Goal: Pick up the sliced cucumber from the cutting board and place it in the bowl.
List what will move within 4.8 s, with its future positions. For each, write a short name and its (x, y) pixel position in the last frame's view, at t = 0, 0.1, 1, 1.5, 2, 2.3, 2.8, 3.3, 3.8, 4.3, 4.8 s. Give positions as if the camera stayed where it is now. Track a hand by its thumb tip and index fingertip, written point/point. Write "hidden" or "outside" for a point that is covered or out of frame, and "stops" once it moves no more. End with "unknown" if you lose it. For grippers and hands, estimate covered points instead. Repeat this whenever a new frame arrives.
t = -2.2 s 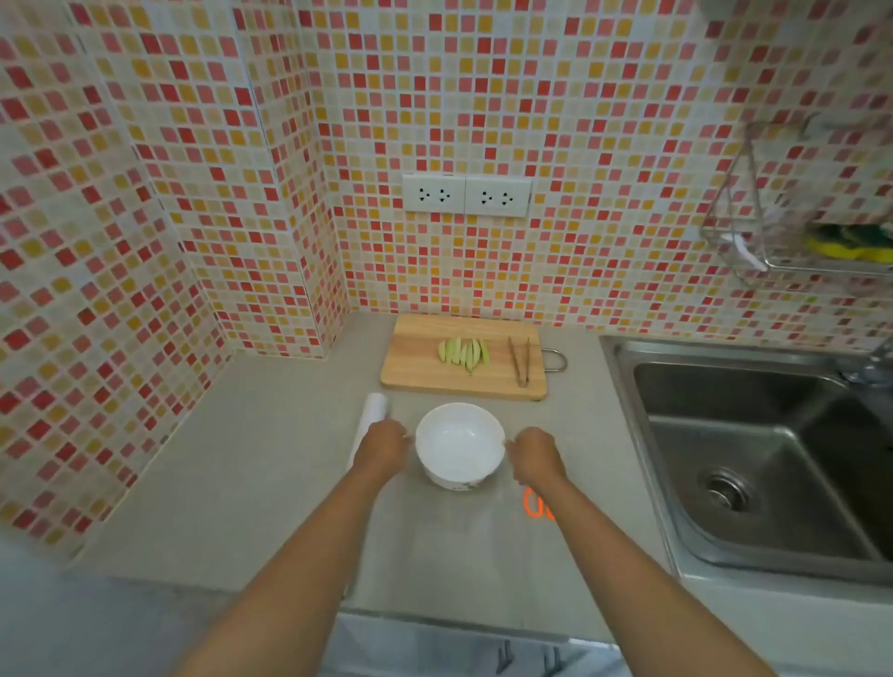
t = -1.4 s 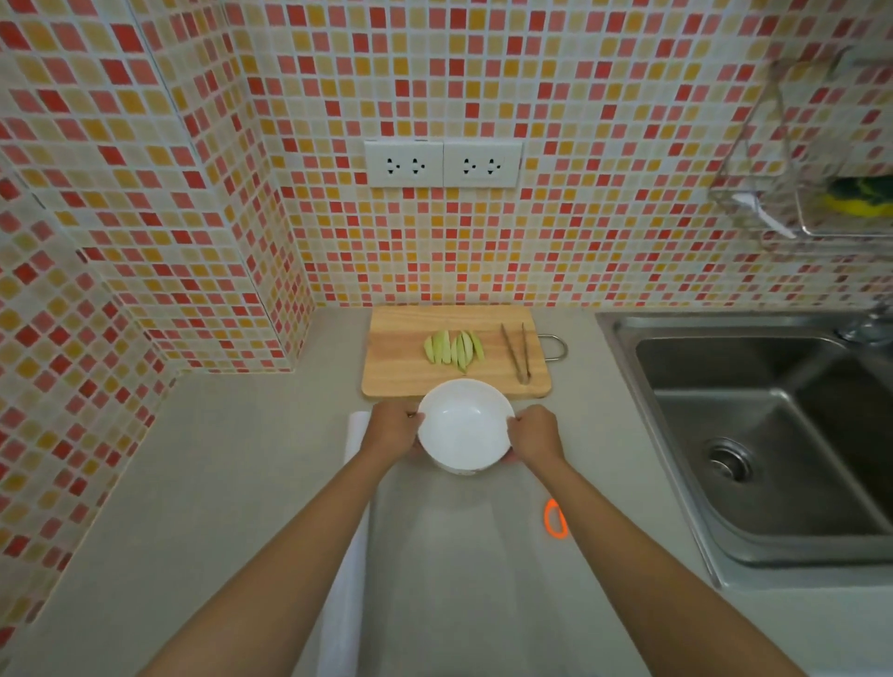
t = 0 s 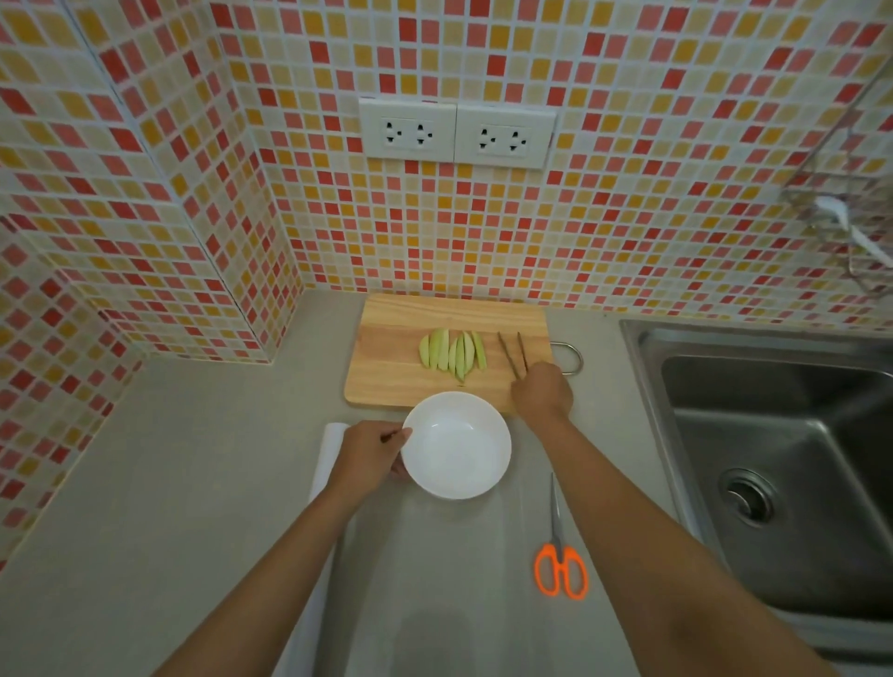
metal tongs: (518, 359) (512, 362) (495, 363) (493, 428) (476, 359) (478, 361) (476, 395) (481, 388) (467, 362) (486, 458) (461, 370)
cucumber slice: (480, 350) (480, 350) (480, 349) (466, 451) stops
cucumber slice: (469, 353) (469, 353) (469, 353) (469, 353) (466, 349) (471, 350) (460, 382) (438, 459) stops
cucumber slice: (460, 357) (460, 357) (460, 357) (460, 357) (460, 357) (460, 357) (460, 357) (460, 357) (461, 354) (462, 424) (458, 457)
right hand: (525, 388)/(526, 386) (524, 387)/(525, 384) (511, 381)/(504, 398) (512, 451)/(511, 474) (486, 385)/(477, 386) (490, 388)/(481, 390) (500, 421)/(499, 446) (496, 403)/(498, 426) (483, 389)/(474, 392) (506, 476)/(507, 496) (477, 392)/(472, 398)

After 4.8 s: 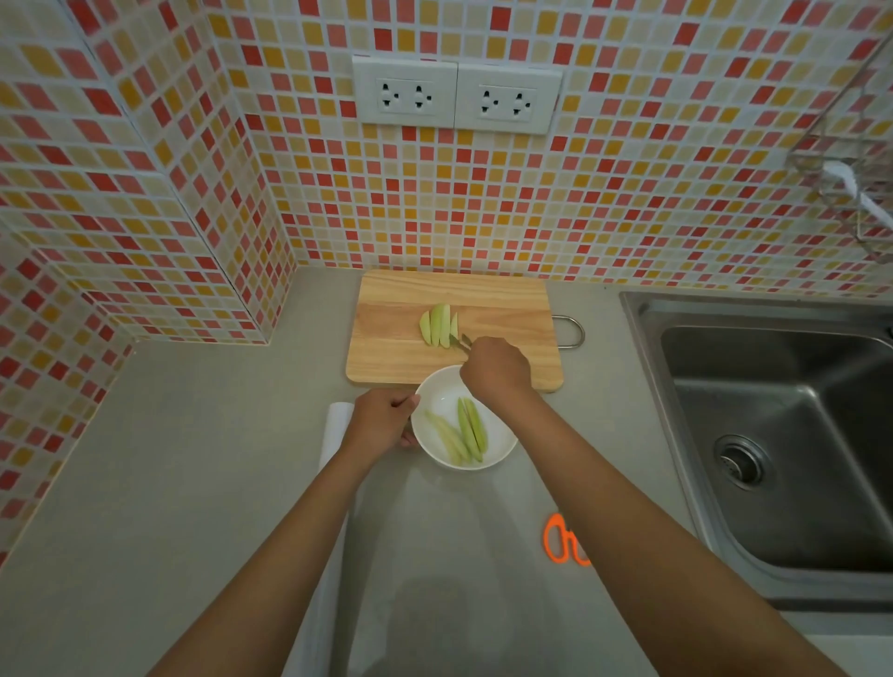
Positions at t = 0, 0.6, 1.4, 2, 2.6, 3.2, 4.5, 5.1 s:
metal tongs: (467, 346) (492, 390) (457, 327) (491, 433) (444, 323) (492, 435) (487, 415) (519, 323)
cucumber slice: (455, 329) (474, 381) (474, 415) hidden hidden hidden hidden hidden
cucumber slice: (445, 325) (445, 325) (449, 319) (468, 413) (477, 418) hidden hidden hidden
cucumber slice: (435, 325) (435, 325) (435, 325) (435, 325) (439, 316) (470, 412) hidden hidden
cucumber slice: (426, 328) (426, 328) (426, 328) (426, 328) (426, 328) (426, 328) (481, 404) (486, 425)
right hand: (484, 368)/(479, 374) (514, 410)/(514, 432) (471, 347)/(464, 350) (508, 453)/(510, 460) (454, 347)/(448, 351) (506, 450)/(510, 458) (500, 435)/(509, 440) (530, 351)/(529, 351)

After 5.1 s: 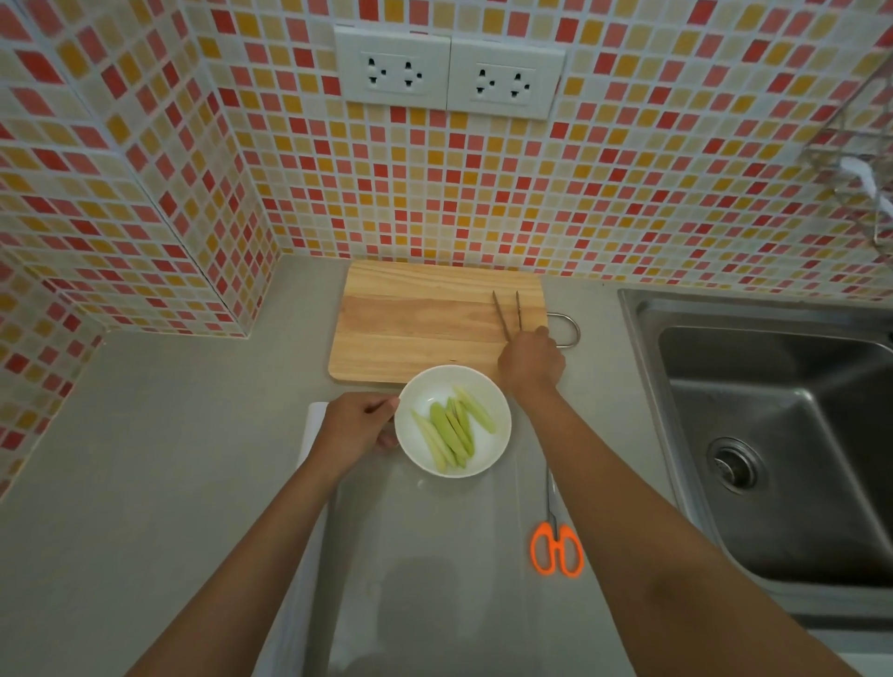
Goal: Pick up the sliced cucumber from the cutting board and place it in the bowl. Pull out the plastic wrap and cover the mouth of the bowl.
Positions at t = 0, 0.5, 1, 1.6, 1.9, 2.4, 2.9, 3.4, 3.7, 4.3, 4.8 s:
white bowl: (452, 422) (452, 429) (448, 508) (447, 513) (451, 526) stops
roll of plastic wrap: (303, 536) (303, 536) (303, 536) (306, 538) (299, 531) (351, 485) (410, 489) (420, 512) (415, 510) (417, 494) (415, 469)
left hand: (397, 397)/(410, 403) (398, 415)/(412, 419) (389, 470)/(406, 487) (321, 493)/(310, 469) (307, 508)/(280, 513) (348, 449)/(331, 499) (412, 449)/(408, 451) (420, 479)/(417, 473) (407, 474)/(414, 482) (406, 456)/(418, 474) (393, 430)/(411, 465)
right hand: (523, 351)/(521, 350) (508, 420)/(503, 452) (512, 481)/(505, 510) (513, 475)/(503, 492) (507, 490)/(502, 515) (452, 452)/(447, 473) (438, 451)/(433, 498) (497, 391)/(483, 413) (465, 423)/(460, 460) (462, 449)/(463, 497) (445, 489)/(444, 547)

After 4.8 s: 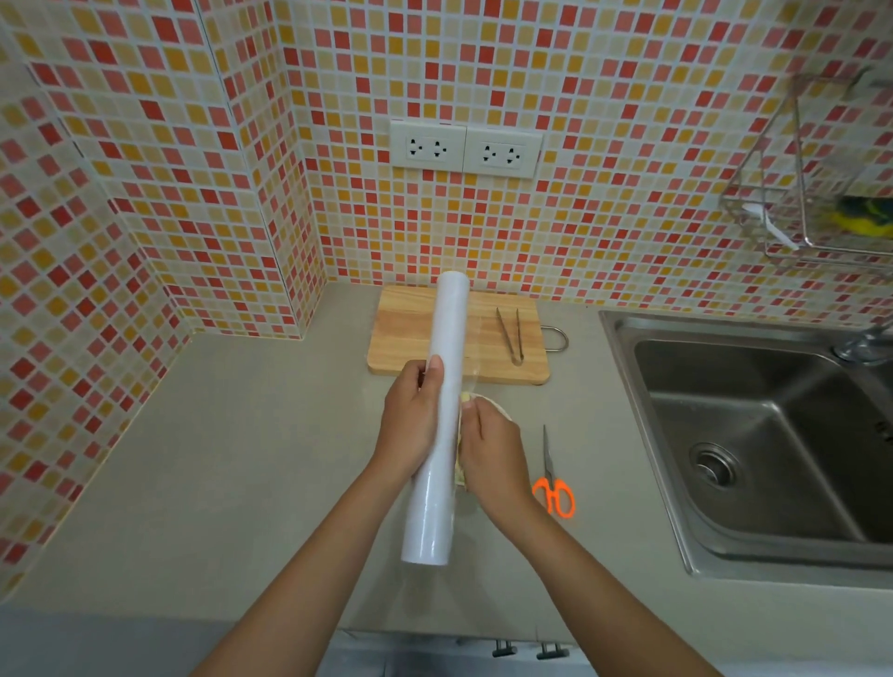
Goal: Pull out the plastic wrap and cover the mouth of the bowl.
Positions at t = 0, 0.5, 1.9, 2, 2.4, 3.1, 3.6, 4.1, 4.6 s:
roll of plastic wrap: (441, 410) (438, 391) (442, 422) (445, 422) (449, 424) (443, 430) (444, 424) (442, 427) (433, 425)
left hand: (433, 354)/(443, 383) (425, 337)/(434, 373) (459, 365)/(451, 386) (463, 364)/(453, 384) (460, 364)/(459, 386) (437, 369)/(446, 402) (456, 376)/(458, 394) (455, 393)/(451, 393) (442, 388)/(442, 387)
right hand: (467, 399)/(467, 437) (473, 418)/(479, 457) (494, 365)/(490, 391) (492, 347)/(486, 378) (502, 340)/(492, 352) (498, 384)/(487, 410) (513, 386)/(501, 411) (533, 384)/(518, 407) (548, 384)/(533, 403)

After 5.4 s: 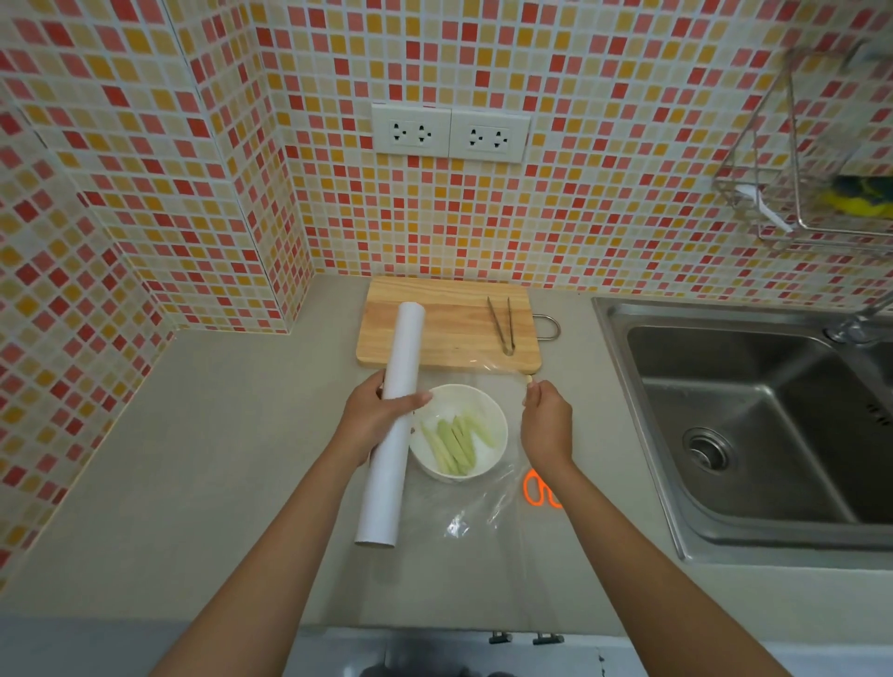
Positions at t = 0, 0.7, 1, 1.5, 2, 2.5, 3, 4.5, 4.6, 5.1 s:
roll of plastic wrap: (395, 417) (386, 424) (380, 430) (380, 433) (376, 436) (378, 435) (379, 435) (379, 434) (378, 433) (372, 436)
left hand: (429, 393)/(411, 380) (403, 389)/(396, 386) (392, 395)/(390, 390) (389, 398)/(387, 398) (391, 401)/(380, 396) (390, 399)/(388, 400) (391, 396)/(388, 400) (380, 394)/(389, 396) (379, 393)/(389, 396) (374, 394)/(383, 410)
right hand: (538, 383)/(527, 405) (544, 387)/(539, 409) (538, 392)/(534, 414) (532, 402)/(531, 425) (529, 404)/(529, 426) (527, 405)/(525, 432) (527, 410)/(525, 429) (494, 396)/(480, 385) (497, 395)/(481, 385) (519, 400)/(499, 400)

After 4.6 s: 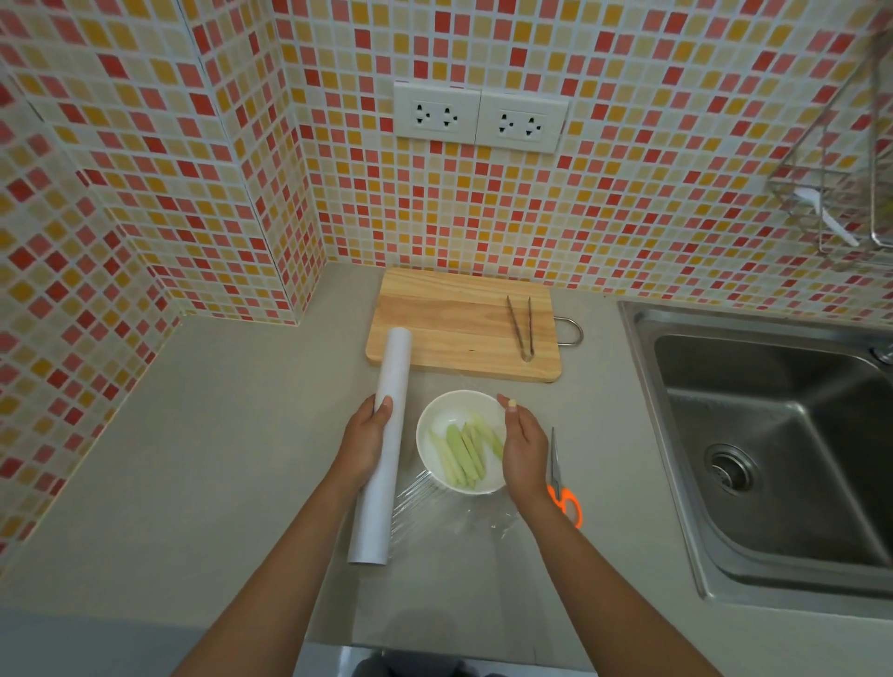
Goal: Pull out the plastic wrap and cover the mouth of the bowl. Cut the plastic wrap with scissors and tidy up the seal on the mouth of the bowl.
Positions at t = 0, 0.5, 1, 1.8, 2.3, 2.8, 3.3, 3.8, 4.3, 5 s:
orange-handled scissors: (557, 486) (557, 486) (557, 486) (557, 486) (555, 495) (569, 521) (546, 480) (397, 590) (393, 623) (369, 608)
left hand: (388, 398)/(398, 400) (382, 399)/(391, 416) (379, 395)/(388, 403) (377, 393)/(386, 410) (378, 393)/(384, 418) (378, 392)/(381, 420) (376, 392)/(375, 418) (377, 392)/(366, 419) (379, 389)/(376, 414) (375, 393)/(365, 425)
right hand: (513, 408)/(496, 395) (536, 414)/(515, 411) (488, 419)/(492, 394) (507, 414)/(515, 385) (556, 500)/(565, 523) (566, 541)/(582, 549) (540, 476)/(541, 503) (399, 557)/(394, 636) (394, 586)/(391, 666) (373, 578)/(367, 653)

